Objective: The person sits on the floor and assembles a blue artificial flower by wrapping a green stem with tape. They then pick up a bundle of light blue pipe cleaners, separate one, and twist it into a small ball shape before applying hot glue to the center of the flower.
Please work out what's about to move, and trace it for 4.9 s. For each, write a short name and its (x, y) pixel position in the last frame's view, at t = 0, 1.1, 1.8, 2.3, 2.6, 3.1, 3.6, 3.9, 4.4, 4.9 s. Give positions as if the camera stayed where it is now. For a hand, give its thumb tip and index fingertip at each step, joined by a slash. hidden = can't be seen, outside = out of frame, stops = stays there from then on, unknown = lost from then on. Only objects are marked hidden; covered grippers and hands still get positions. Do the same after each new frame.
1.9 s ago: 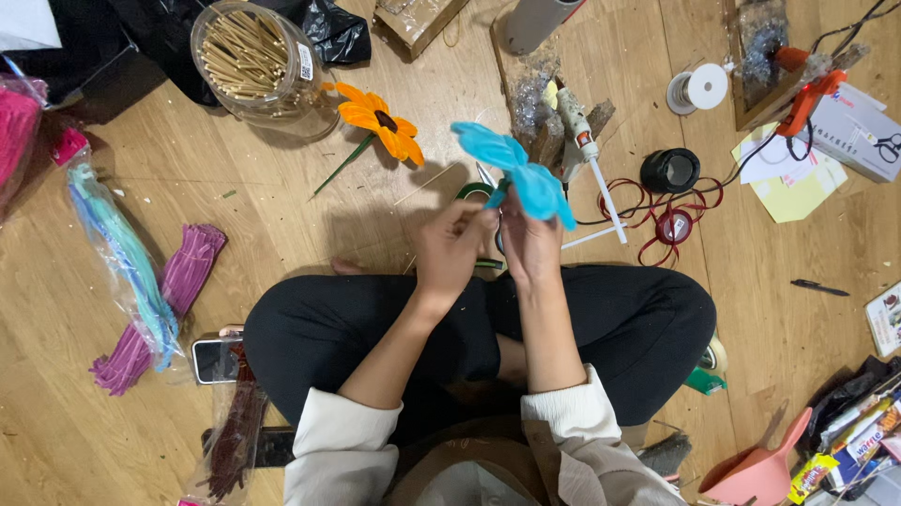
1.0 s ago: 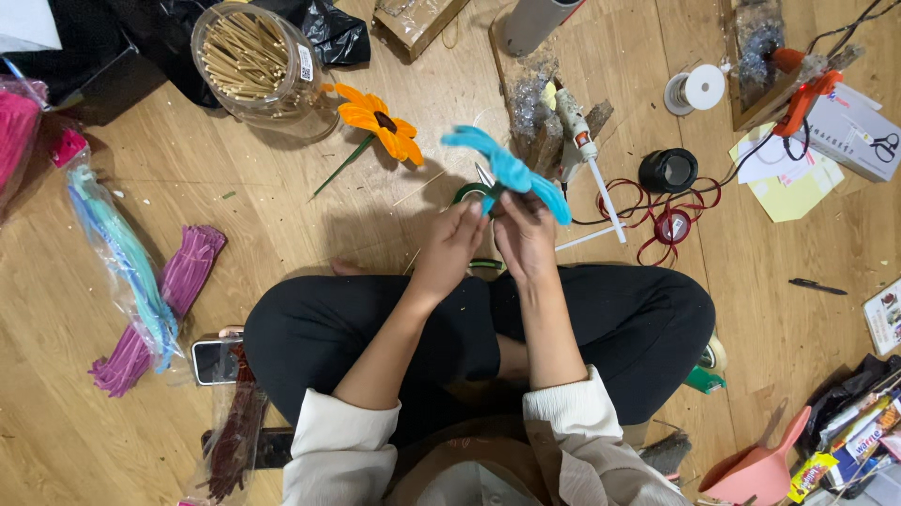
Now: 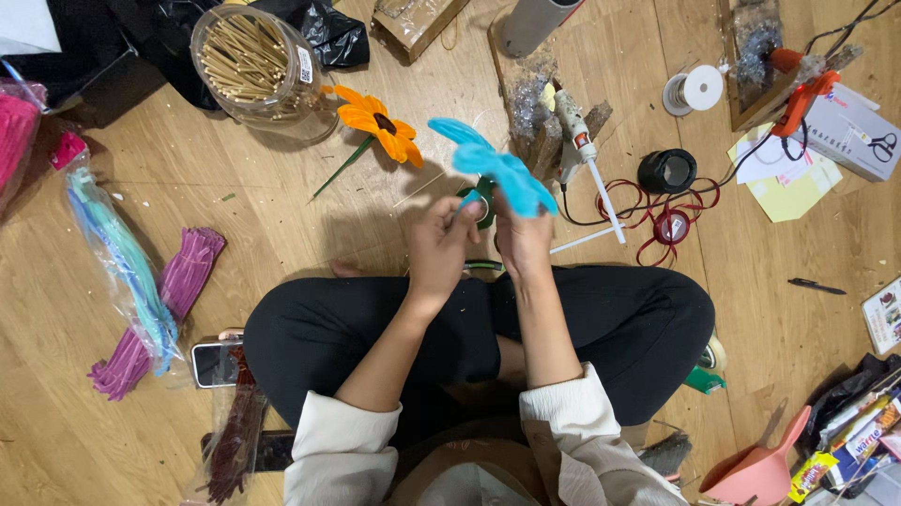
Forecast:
blue artificial flower: (496, 167) (526, 179) (506, 197) (489, 224) (503, 241) (513, 278) (517, 301) (504, 276) (510, 268) (503, 277)
left hand: (475, 210)/(481, 220) (503, 228)/(493, 213) (492, 219)/(488, 207) (481, 244)/(483, 224) (509, 261)/(514, 225) (527, 300)/(530, 279) (526, 308)/(531, 284) (527, 306)/(508, 278) (500, 300)/(521, 305) (512, 314)/(518, 291)
right hand: (488, 182)/(498, 179) (523, 206)/(520, 212) (495, 211)/(505, 193) (500, 263)/(510, 258) (515, 280)/(521, 268) (512, 303)/(521, 287) (507, 342)/(511, 331) (502, 316)/(507, 311) (507, 312)/(510, 305) (500, 319)/(501, 316)

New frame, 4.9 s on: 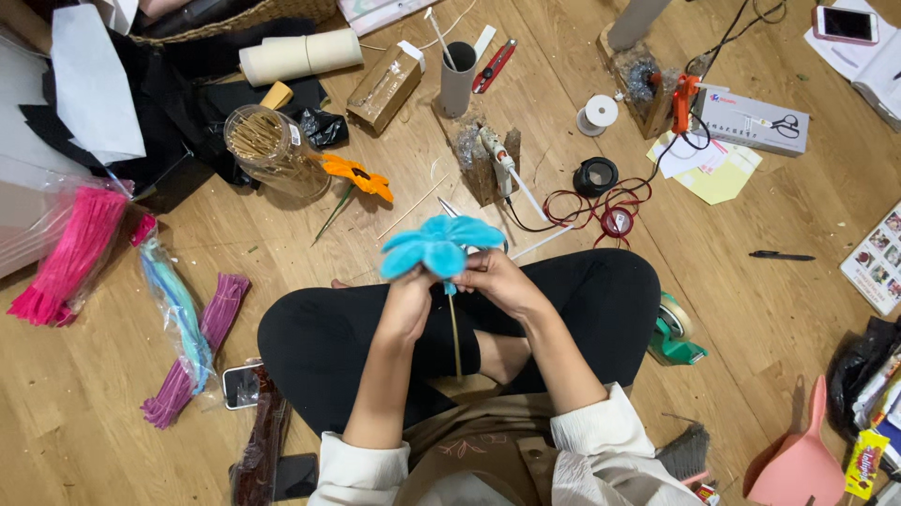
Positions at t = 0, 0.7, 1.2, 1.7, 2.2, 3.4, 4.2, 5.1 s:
blue artificial flower: (441, 246) (440, 238) (443, 236) (451, 219) (482, 208) (434, 230) (438, 224) (424, 228)
left hand: (448, 267)/(451, 251) (454, 261)/(455, 264) (458, 259)/(454, 256) (449, 253)/(441, 236) (462, 275)/(475, 285) (457, 247)/(465, 250) (458, 256)/(452, 245) (448, 260)/(449, 235)
right hand: (450, 286)/(450, 283) (453, 284)/(450, 282) (452, 278)/(451, 275) (461, 264)/(458, 261) (472, 258)/(472, 261) (458, 279)/(461, 278) (454, 278)/(455, 277) (453, 283)/(453, 283)

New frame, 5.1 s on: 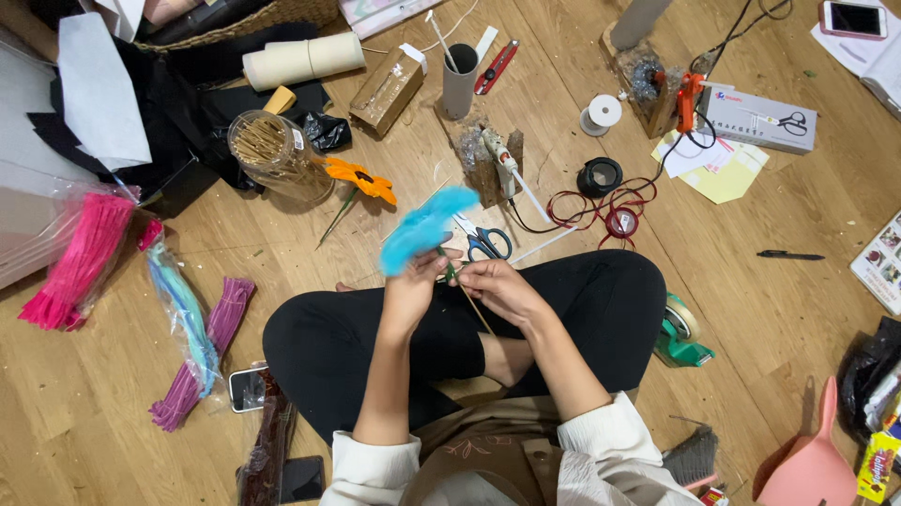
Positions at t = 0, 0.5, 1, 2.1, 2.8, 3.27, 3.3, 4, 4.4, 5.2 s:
blue artificial flower: (427, 231) (422, 230) (423, 211) (399, 206) (315, 207) (303, 212) (299, 210) (272, 220) (293, 219) (312, 232)
blue-handled scissors: (479, 236) (479, 236) (479, 236) (479, 236) (474, 236) (475, 232) (477, 238) (455, 285) (473, 247) (473, 247)
left hand: (451, 262)/(452, 237) (452, 269)/(454, 248) (453, 275)/(451, 257) (431, 274)/(431, 258) (366, 275)/(368, 250) (355, 279)/(357, 253) (353, 279)/(354, 253) (340, 286)/(338, 257) (366, 292)/(366, 262) (372, 302)/(377, 272)
right hand: (455, 285)/(455, 285) (447, 289)/(448, 289) (456, 298)/(456, 297) (452, 303)/(451, 298) (492, 245)/(490, 248) (472, 255)/(484, 249) (467, 257)/(481, 255) (442, 296)/(464, 310) (446, 254)/(429, 264) (422, 326)/(423, 325)

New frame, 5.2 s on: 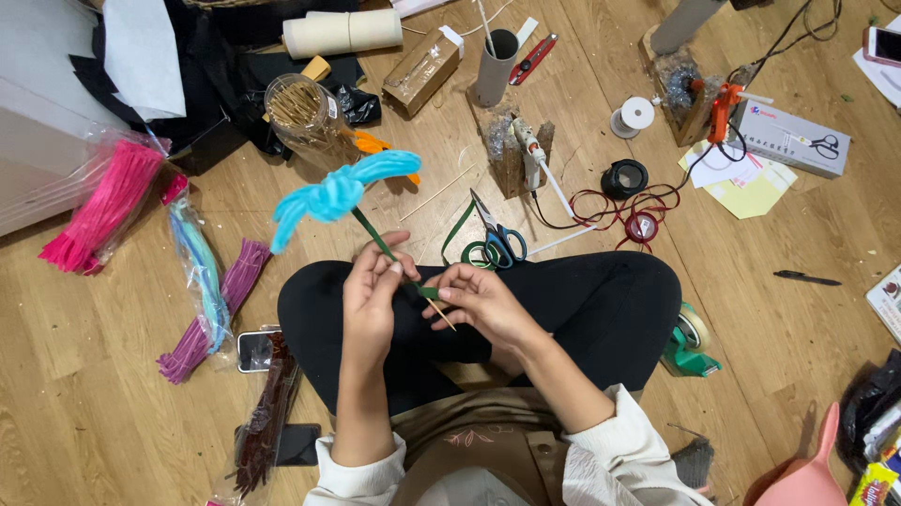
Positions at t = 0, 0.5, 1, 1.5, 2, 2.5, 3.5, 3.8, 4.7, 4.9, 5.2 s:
blue artificial flower: (342, 194) (363, 202) (383, 206) (370, 227) (383, 216) (367, 199) (363, 227) (335, 216) (378, 215) (401, 225) (498, 268)
left hand: (395, 269)/(403, 240) (413, 269)/(417, 247) (421, 269)/(415, 240) (424, 261)/(402, 247) (394, 267)/(398, 245) (421, 284)/(426, 256) (407, 278)/(401, 281) (389, 269)/(382, 273) (422, 276)/(423, 276) (446, 290)/(451, 287) (518, 337)/(522, 336)
right hand: (440, 300)/(440, 300) (432, 305)/(434, 305) (432, 297)/(434, 297) (433, 297)/(436, 298) (426, 306)/(429, 307) (430, 313)/(432, 313) (431, 318)/(428, 308) (462, 295)/(467, 302) (456, 322)/(451, 325) (474, 346)/(469, 347) (520, 377)/(509, 357)

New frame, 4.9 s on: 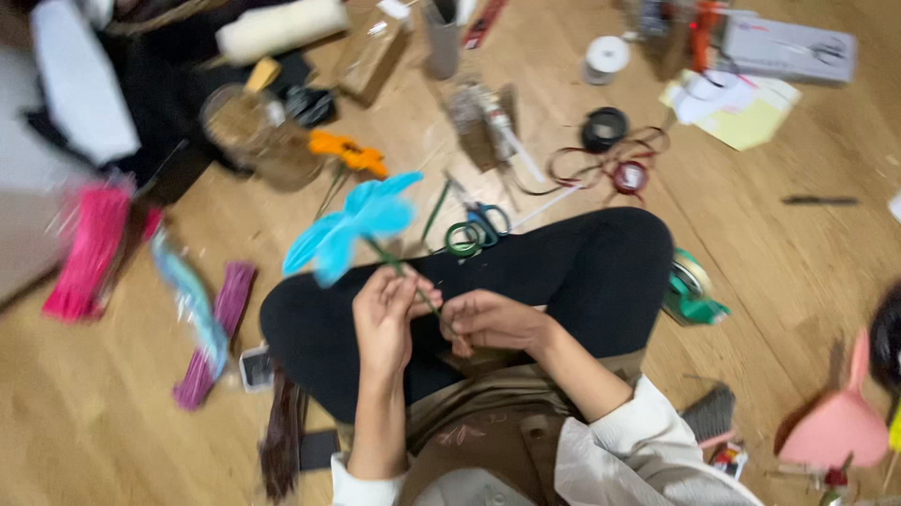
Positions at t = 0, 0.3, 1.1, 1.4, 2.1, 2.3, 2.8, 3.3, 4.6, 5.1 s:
blue artificial flower: (353, 225) (460, 252) (520, 234) (548, 229) (592, 207) (593, 205) (580, 208) (596, 205) (593, 223) (604, 226)
left hand: (411, 284)/(417, 279) (492, 319)/(496, 318) (542, 308)/(548, 303) (568, 312)/(571, 303) (605, 297)/(606, 285) (604, 294)/(605, 284) (602, 296)/(599, 283) (599, 298)/(602, 282) (621, 313)/(621, 300) (617, 322)/(623, 310)
right hand: (451, 335)/(446, 337) (504, 358)/(491, 339) (709, 306)/(704, 307) (719, 322)/(718, 324) (694, 350)/(686, 339) (641, 369)/(646, 319) (601, 353)/(627, 320) (625, 388)/(625, 349) (596, 368)/(592, 361) (613, 387)/(607, 390)

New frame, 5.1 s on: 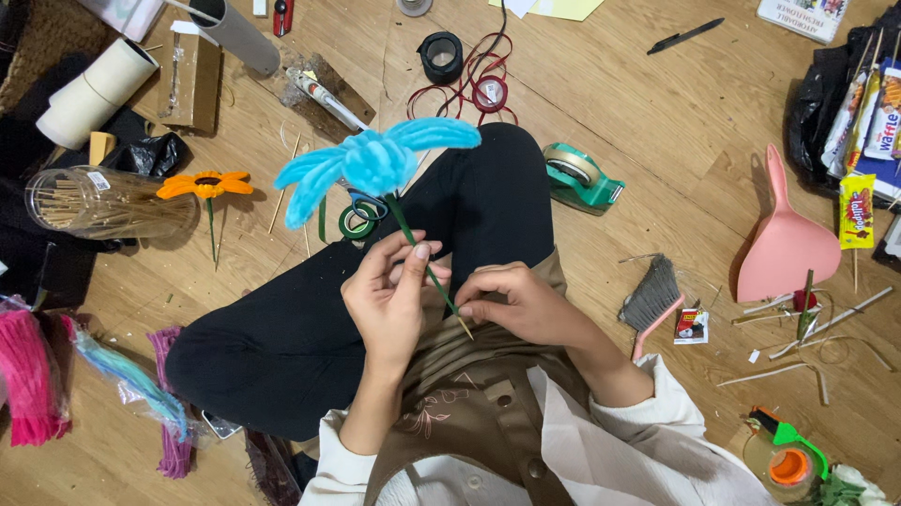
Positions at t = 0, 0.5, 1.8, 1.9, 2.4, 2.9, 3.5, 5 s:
blue artificial flower: (372, 164) (343, 169) (350, 166) (353, 169) (337, 181) (371, 166) (334, 178) (306, 190)
left hand: (425, 252)/(425, 239) (408, 270)/(414, 264) (420, 276)/(425, 250) (419, 267)/(428, 228) (418, 268)/(426, 261) (409, 275)/(423, 244) (405, 278)/(394, 238) (363, 269)/(345, 243)
right hand: (461, 314)/(456, 319) (455, 343)/(450, 337) (441, 333)/(444, 322) (436, 323)/(442, 312) (440, 311)/(445, 307) (418, 333)/(413, 312) (432, 267)/(425, 241) (407, 201)/(408, 230)

